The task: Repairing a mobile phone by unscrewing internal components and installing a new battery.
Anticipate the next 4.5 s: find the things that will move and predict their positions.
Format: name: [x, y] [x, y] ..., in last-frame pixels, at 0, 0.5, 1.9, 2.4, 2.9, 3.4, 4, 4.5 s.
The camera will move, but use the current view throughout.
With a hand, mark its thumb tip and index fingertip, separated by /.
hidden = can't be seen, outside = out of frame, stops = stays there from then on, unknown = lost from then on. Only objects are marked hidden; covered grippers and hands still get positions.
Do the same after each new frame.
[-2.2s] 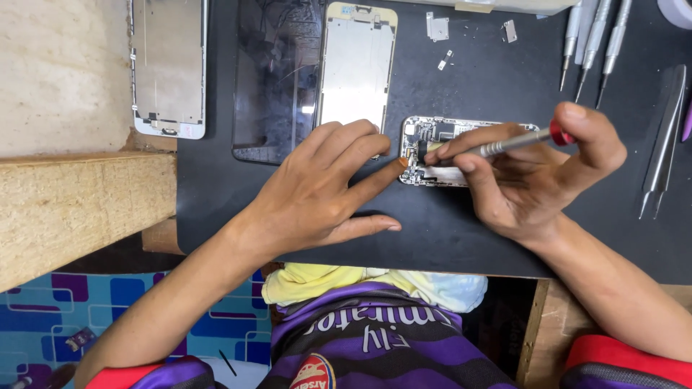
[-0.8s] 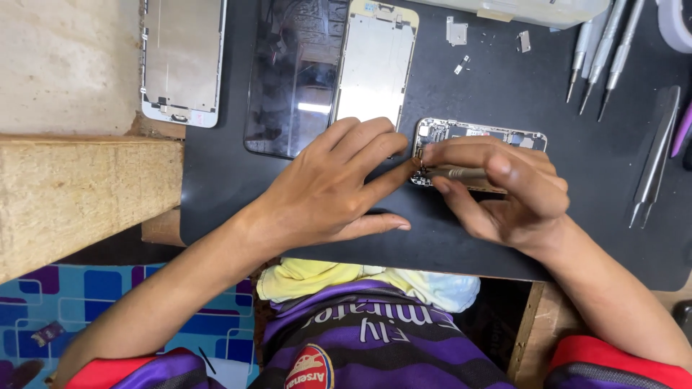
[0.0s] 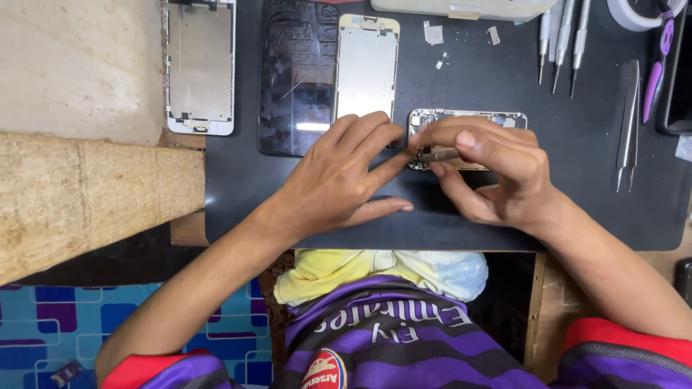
red-capped precision screwdriver: [443, 155] [487, 139] [543, 82] [479, 12] [472, 8] [470, 12] [488, 21] [499, 122]
right hand: [429, 163]/[465, 135] [457, 151]/[526, 115] [511, 86]/[618, 25] [456, 25]/outside [450, 27]/outside [449, 29]/outside [467, 33]/outside [472, 129]/[550, 86]

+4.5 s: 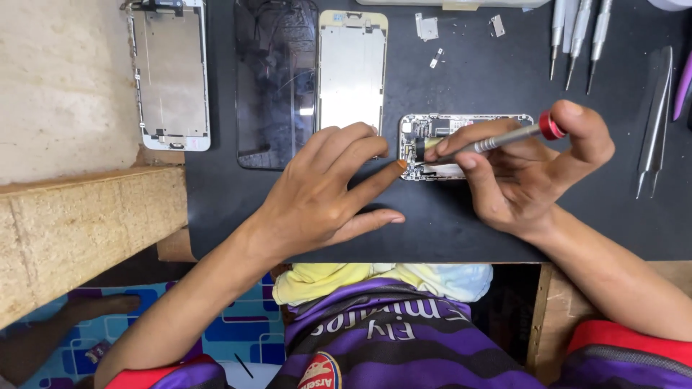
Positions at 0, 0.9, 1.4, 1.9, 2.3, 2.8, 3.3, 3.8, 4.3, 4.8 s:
red-capped precision screwdriver: [489, 144] [478, 146] [471, 154] [473, 154] [470, 153] [456, 162] [446, 174] [442, 174] [444, 174] [438, 177]
right hand: [462, 146]/[544, 110] [458, 151]/[533, 122] [458, 157]/[522, 132] [460, 161]/[515, 142] [460, 157]/[510, 153] [443, 170]/[502, 153] [431, 174]/[485, 170] [430, 173]/[475, 175] [428, 175]/[483, 171] [429, 180]/[472, 181]

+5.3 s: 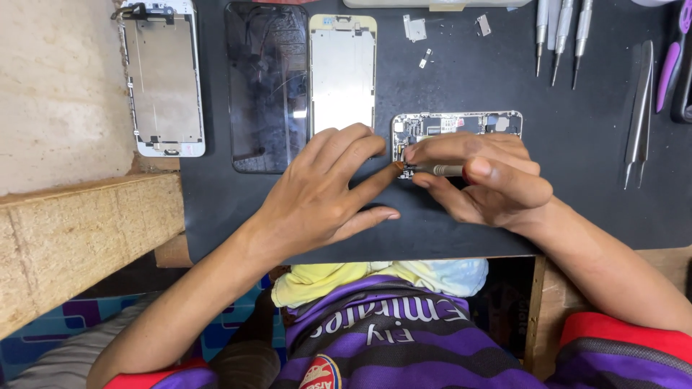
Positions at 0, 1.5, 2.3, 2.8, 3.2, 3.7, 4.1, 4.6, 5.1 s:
red-capped precision screwdriver: [440, 170] [517, 79] [519, 88] [489, 123] [435, 155] [434, 167] [421, 167] [417, 176] [452, 152]
right hand: [418, 174]/[479, 162] [493, 90]/[551, 50] [486, 82]/[501, 91] [473, 126]/[513, 79] [420, 171]/[486, 143] [477, 161]/[414, 165] [422, 172]/[467, 157] [415, 180]/[460, 178] [440, 162]/[514, 133]

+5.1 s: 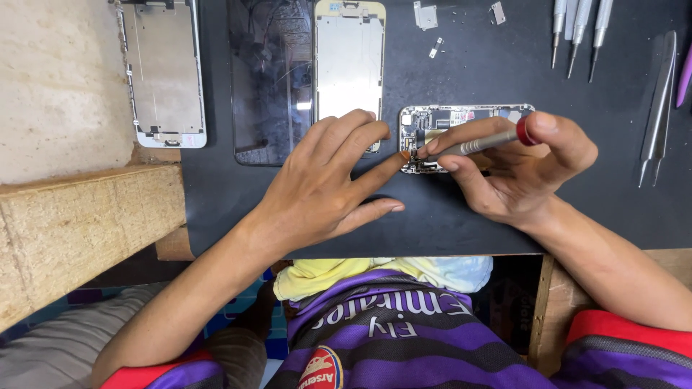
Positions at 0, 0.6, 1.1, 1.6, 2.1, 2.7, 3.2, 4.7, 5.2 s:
red-capped precision screwdriver: [474, 146] [614, 50] [617, 56] [600, 64] [617, 50] stops
right hand: [450, 156]/[534, 126] [608, 39]/[607, 53] [609, 64]/[614, 34] [593, 68]/[597, 40] [510, 113]/[515, 82] [477, 175]/[497, 100] [486, 172]/[505, 102] [500, 166]/[525, 131] [502, 165]/[522, 127]

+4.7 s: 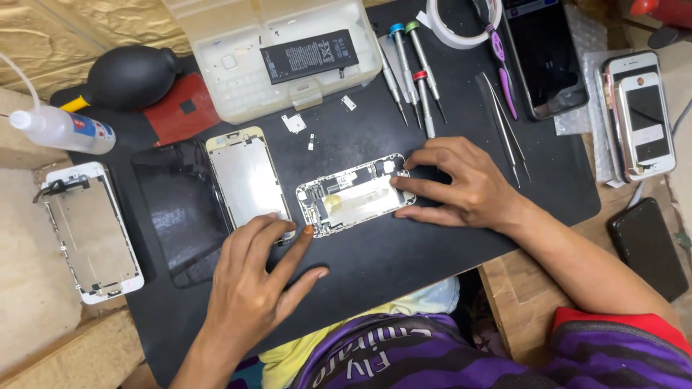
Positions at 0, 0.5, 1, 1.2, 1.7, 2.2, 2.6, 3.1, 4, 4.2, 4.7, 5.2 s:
black phone battery: [309, 56] [309, 56] [309, 56] [309, 56] [309, 55] [339, 140] [362, 207] stops
left hand: [325, 268]/[308, 231] [327, 269]/[308, 232] [332, 249]/[304, 193] [326, 237]/[302, 189] [322, 237]/[300, 193] [322, 238]/[300, 193] [336, 238]/[325, 218] [330, 229]/[322, 236] [325, 222]/[320, 227] stops
right hand: [394, 213]/[398, 182] [397, 211]/[395, 181] [394, 211]/[389, 171] [394, 209]/[382, 171] [354, 70]/[340, 34] unknown

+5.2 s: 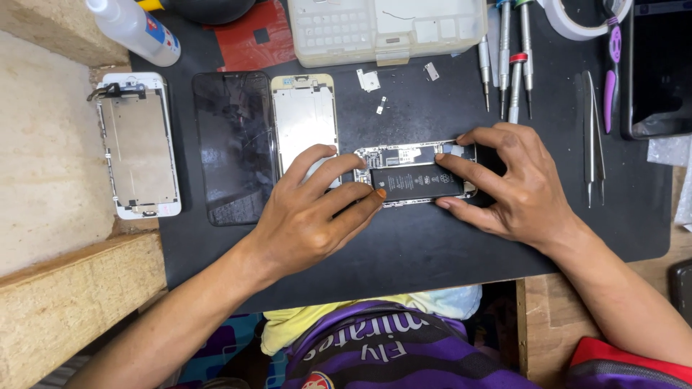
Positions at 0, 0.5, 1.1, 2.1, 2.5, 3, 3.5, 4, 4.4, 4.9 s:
left hand: [383, 194]/[373, 199] [377, 196]/[374, 198] [388, 217]/[378, 195] [393, 229]/[374, 199] [394, 235]/[376, 199] [408, 263]/[395, 188] [405, 271]/[396, 188] [401, 269]/[396, 188] [397, 273]/[394, 188] [386, 284]/[367, 182]
right hand: [436, 198]/[444, 157] [441, 196]/[448, 156] [446, 196]/[454, 174] [436, 210]/[421, 193] [432, 213]/[415, 194] [425, 236]/[423, 192] [414, 243]/[419, 187] [437, 238]/[441, 183] [442, 234]/[446, 185] [427, 230]/[431, 185]

